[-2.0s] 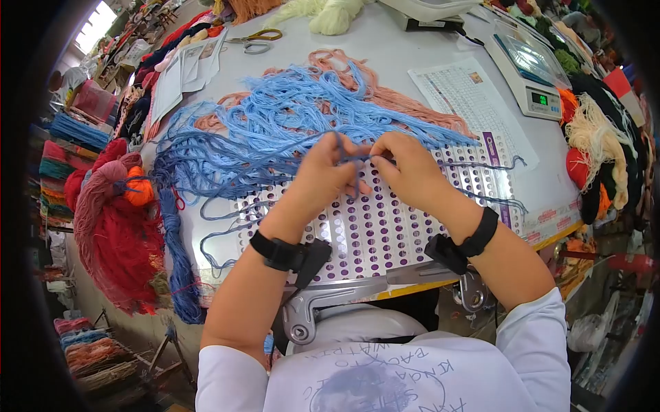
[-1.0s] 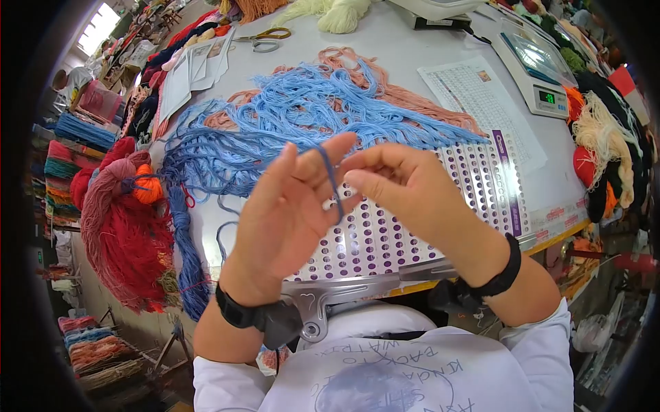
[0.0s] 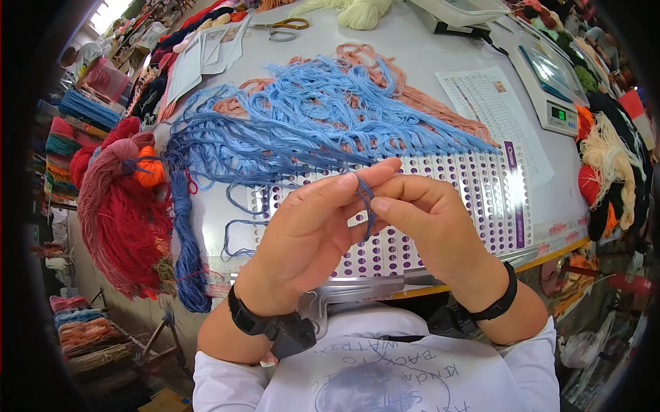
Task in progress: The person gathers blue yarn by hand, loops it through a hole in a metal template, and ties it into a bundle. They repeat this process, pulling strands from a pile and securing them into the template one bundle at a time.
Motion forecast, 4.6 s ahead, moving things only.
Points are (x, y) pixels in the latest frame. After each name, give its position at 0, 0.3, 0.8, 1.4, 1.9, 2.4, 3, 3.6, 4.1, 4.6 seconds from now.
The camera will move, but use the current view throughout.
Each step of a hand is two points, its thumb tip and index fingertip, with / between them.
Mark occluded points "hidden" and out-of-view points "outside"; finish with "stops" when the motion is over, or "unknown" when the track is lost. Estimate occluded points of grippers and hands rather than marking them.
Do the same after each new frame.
dark blue yarn skein: (186, 250) (186, 250) (186, 250) (186, 250) (186, 250) (186, 250) (186, 250) (186, 250) (134, 195) (330, 210)
dark blue yarn strand: (367, 201) (371, 200) (542, 170) (514, 154) (501, 153) (493, 149) (399, 153) hidden hidden hidden
left hand: (347, 175)/(385, 170) (356, 177)/(388, 170) (216, 144)/(237, 134) (393, 170)/(396, 172) (398, 163)/(398, 167) (288, 110)/(298, 108) (314, 124)/(305, 127) (152, 182)/(147, 178) (120, 204)/(133, 164) (317, 220)/(339, 158)
right hand: (379, 201)/(365, 208) (377, 205)/(368, 205) (635, 163)/(634, 165) (412, 162)/(414, 164) (413, 174)/(409, 170) (425, 169)/(423, 161) (425, 168)/(416, 150) (431, 174)/(423, 154) (355, 240)/(338, 187) (379, 242)/(418, 162)

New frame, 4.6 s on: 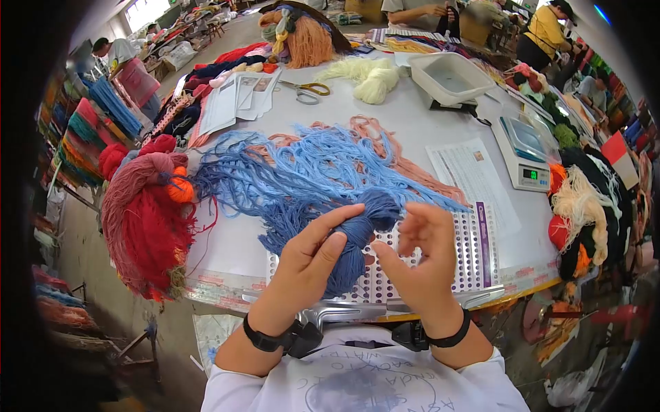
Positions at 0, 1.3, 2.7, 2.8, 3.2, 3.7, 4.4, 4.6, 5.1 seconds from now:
dark blue yarn skein: (345, 235) (407, 264) (416, 268) (414, 270) (401, 278) (397, 272) (402, 250) (383, 254) (406, 184)
left hand: (342, 235)/(356, 205) (384, 274)/(395, 258) (406, 285)/(413, 273) (404, 288)/(413, 275) (388, 288)/(397, 272) (371, 276)/(382, 264) (381, 260)/(388, 250) (380, 238)/(373, 222) (393, 184)/(413, 154)
right hand: (373, 250)/(396, 210) (429, 267)/(424, 252) (433, 276)/(431, 266) (430, 278)/(428, 265) (419, 281)/(417, 270) (421, 273)/(420, 268) (420, 229)/(413, 208) (431, 249)/(414, 242) (392, 218)/(387, 190)

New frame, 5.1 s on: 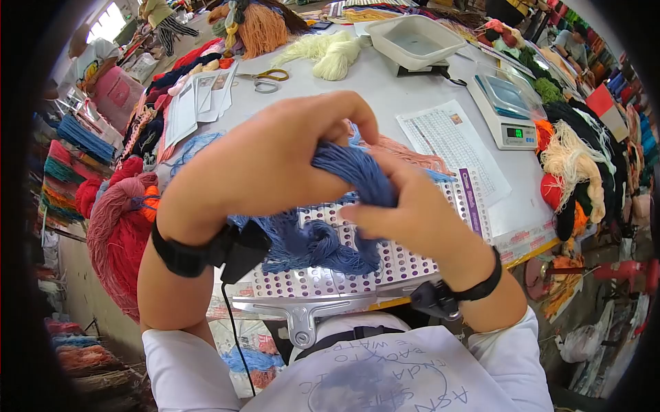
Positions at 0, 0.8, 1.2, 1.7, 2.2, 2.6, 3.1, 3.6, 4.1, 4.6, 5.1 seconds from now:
dark blue yarn skein: (356, 180) (214, 138) (346, 226) (330, 224) (329, 222) (329, 219) (260, 213) (185, 224) (296, 205) (304, 204) (311, 199)
dark blue yarn strand: hidden hidden hidden hidden (357, 248) (356, 245) (483, 196) (544, 223) (471, 197) (465, 202) (454, 200)
left hand: (342, 180)/(363, 140) (137, 69)/(210, 36) (341, 211)/(369, 208) (349, 241)/(353, 218) (346, 242)/(351, 219) (351, 247)/(353, 222) (157, 216)/(166, 186) (101, 194)/(112, 158) (371, 199)/(375, 204) (377, 202)/(377, 208) (310, 161)/(314, 161)
right hand: (350, 217)/(343, 184) (390, 184)/(390, 162) (365, 242)/(362, 238) (365, 252)/(360, 257) (362, 259)/(358, 257) (361, 260)/(359, 255) (555, 187)/(550, 181) (603, 176)/(597, 164) (384, 197)/(385, 201) (387, 210)/(384, 207) (399, 203)/(399, 197)

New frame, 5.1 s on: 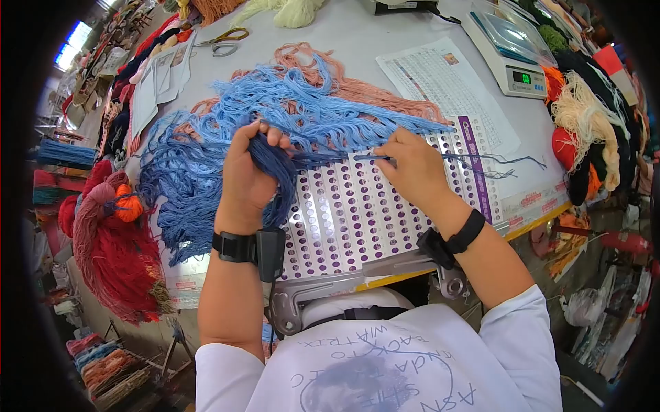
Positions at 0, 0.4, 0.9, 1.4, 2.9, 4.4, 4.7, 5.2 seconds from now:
dark blue yarn skein: (268, 173) (268, 171) (190, 186) (250, 208) (197, 211) (274, 159) (285, 154) (298, 144)
dark blue yarn strand: hidden hidden hidden hidden (409, 177) (486, 154) (471, 163) (457, 155)
left hand: (261, 127)/(265, 126) (358, 157)/(350, 156) (161, 128)/(154, 114) (255, 188)/(306, 168) (130, 207)/(129, 209) (358, 149)/(357, 154) (272, 116)/(280, 111) (323, 130)/(316, 135)
right hand: (382, 163)/(382, 155) (376, 161)/(369, 145) (375, 163)/(370, 142) (298, 213)/(295, 210) (527, 116)/(526, 125) (391, 159)/(383, 148) (397, 159)/(396, 152) (395, 161)/(389, 142)

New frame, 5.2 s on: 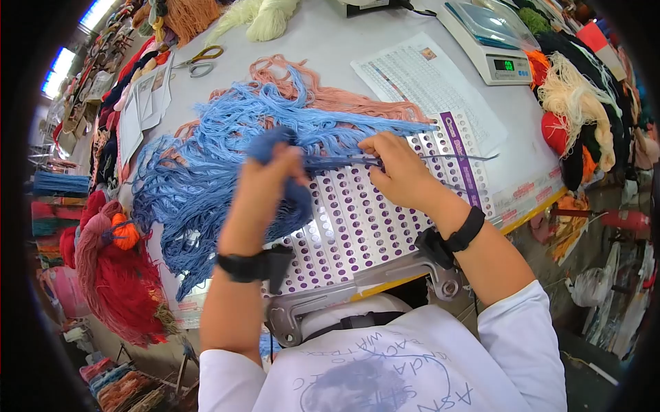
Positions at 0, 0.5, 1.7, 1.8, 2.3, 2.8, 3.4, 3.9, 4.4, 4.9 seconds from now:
dark blue yarn skein: (273, 165) (205, 194) (230, 218) (209, 236) (206, 216) (271, 171) (285, 160) (280, 166) (201, 179) (244, 199)
dark blue yarn strand: hidden hidden (284, 217) (319, 195) (540, 161) (484, 149) (470, 164) (465, 174) hidden hidden
left hand: (297, 147)/(291, 153) (202, 169)/(206, 144) (242, 217)/(275, 190) (199, 242)/(229, 225) (146, 184)/(165, 154) (360, 164)/(363, 167) (299, 136)/(302, 138) (367, 159)/(362, 158) (172, 129)/(174, 124) (262, 178)/(313, 157)
right hand: (375, 169)/(368, 150) (349, 169)/(349, 155) (308, 220)/(297, 225) (404, 182)/(378, 193) (571, 116)/(560, 105) (372, 157)/(376, 158) (390, 162)/(385, 155) (382, 160)/(380, 148) (381, 165)/(376, 146) (298, 208)/(295, 203)

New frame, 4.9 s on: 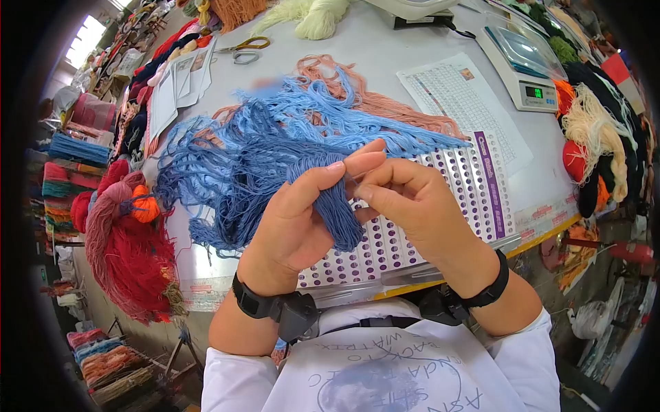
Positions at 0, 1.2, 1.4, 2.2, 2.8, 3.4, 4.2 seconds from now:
dark blue yarn skein: (304, 180) (290, 181) (283, 182) (209, 195) (322, 169) (333, 161) (342, 153)
dark blue yarn strand: hidden (344, 180) (339, 180) (607, 207) (523, 161) (522, 163) (511, 173)
left hand: (329, 162)/(374, 152) (329, 177)/(340, 157) (321, 178)/(334, 157) (114, 171)/(120, 148) (421, 173)/(420, 167) (419, 165)/(416, 173) (342, 116)/(346, 115)
right hand: (360, 195)/(354, 191) (342, 198)/(346, 198) (345, 198)/(347, 196) (652, 199)/(650, 191) (438, 157)/(436, 161) (428, 163)/(431, 163) (436, 162)/(437, 158)

